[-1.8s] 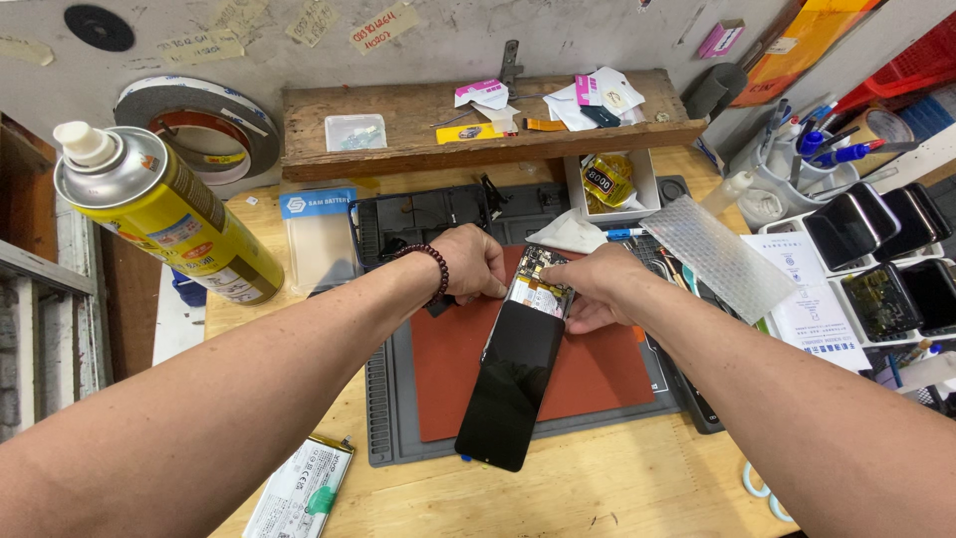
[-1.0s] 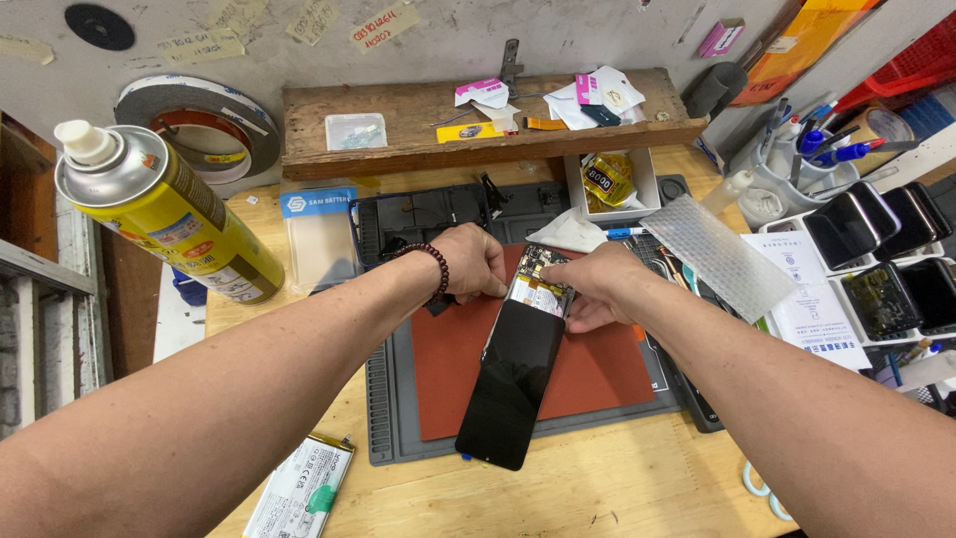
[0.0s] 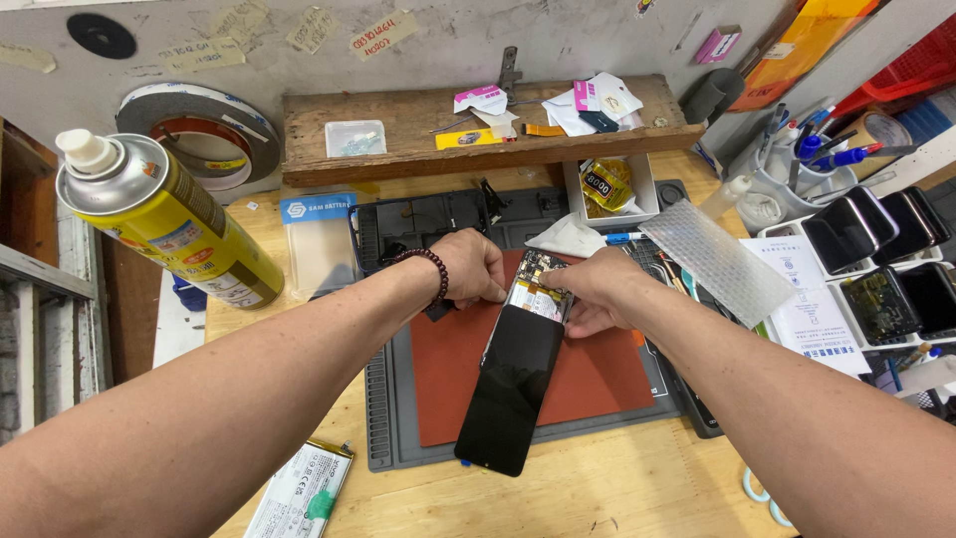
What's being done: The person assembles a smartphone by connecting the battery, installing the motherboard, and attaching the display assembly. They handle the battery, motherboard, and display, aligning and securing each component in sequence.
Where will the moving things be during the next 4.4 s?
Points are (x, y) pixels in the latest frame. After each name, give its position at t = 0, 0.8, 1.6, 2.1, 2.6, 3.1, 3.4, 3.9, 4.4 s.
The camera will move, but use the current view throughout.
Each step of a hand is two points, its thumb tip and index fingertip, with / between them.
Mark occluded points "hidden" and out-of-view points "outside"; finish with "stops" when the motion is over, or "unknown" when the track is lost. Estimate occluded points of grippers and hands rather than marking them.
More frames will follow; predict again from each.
black phone display panel: (509, 390) (509, 390) (509, 391) (515, 398) (530, 389) stops
left hand: (504, 299)/(492, 295) (505, 298)/(492, 294) (525, 284)/(508, 303) (527, 318)/(510, 321) (517, 339)/(512, 336) (501, 280)/(502, 286) (513, 283)/(505, 285) stops
right hand: (544, 281)/(569, 301) (543, 280)/(567, 301) (583, 311)/(575, 308) (572, 287)/(582, 295) (560, 311)/(575, 315) (537, 278)/(568, 276) stops

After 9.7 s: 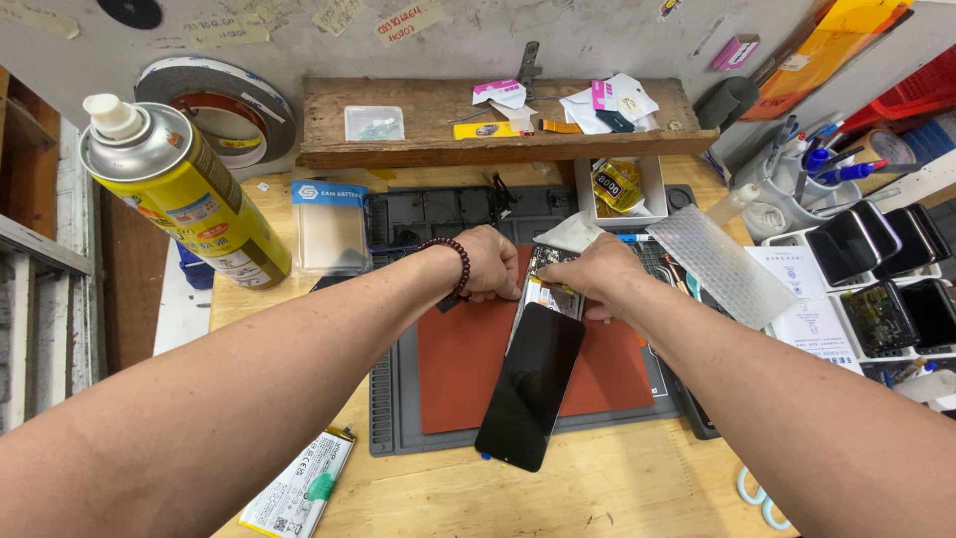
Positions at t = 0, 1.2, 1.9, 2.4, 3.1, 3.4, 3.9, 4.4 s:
left hand: (520, 299)/(506, 291) (520, 300)/(506, 292) (520, 299)/(506, 291) (520, 300)/(506, 292) (516, 298)/(503, 290) (511, 294)/(499, 287) (487, 281)/(492, 286) (533, 257)/(542, 255)
right hand: (541, 278)/(569, 275) (539, 278)/(568, 276) (542, 279)/(566, 274) (542, 279)/(566, 275) (535, 278)/(566, 274) (533, 275)/(570, 279) (580, 294)/(587, 285) (640, 243)/(628, 229)

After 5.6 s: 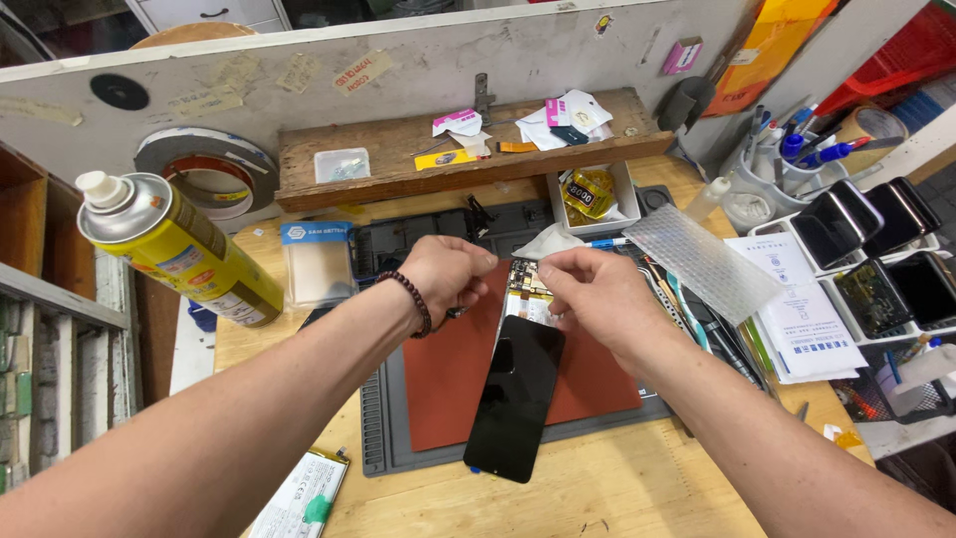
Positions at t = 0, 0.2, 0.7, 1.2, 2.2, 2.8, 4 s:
black phone display panel: (515, 398) (515, 398) (515, 398) (515, 398) (515, 398) (519, 392) (538, 387)
left hand: (496, 258)/(490, 263) (501, 228)/(496, 240) (512, 232)/(498, 225) (505, 221)/(498, 218) (494, 290)/(498, 290) (503, 297)/(517, 306) (506, 285)/(514, 283)
right hand: (542, 270)/(537, 275) (552, 289)/(546, 294) (569, 301)/(563, 309) (567, 306)/(563, 312) (568, 292)/(572, 289) (552, 331)/(549, 288) (549, 281)/(555, 276)

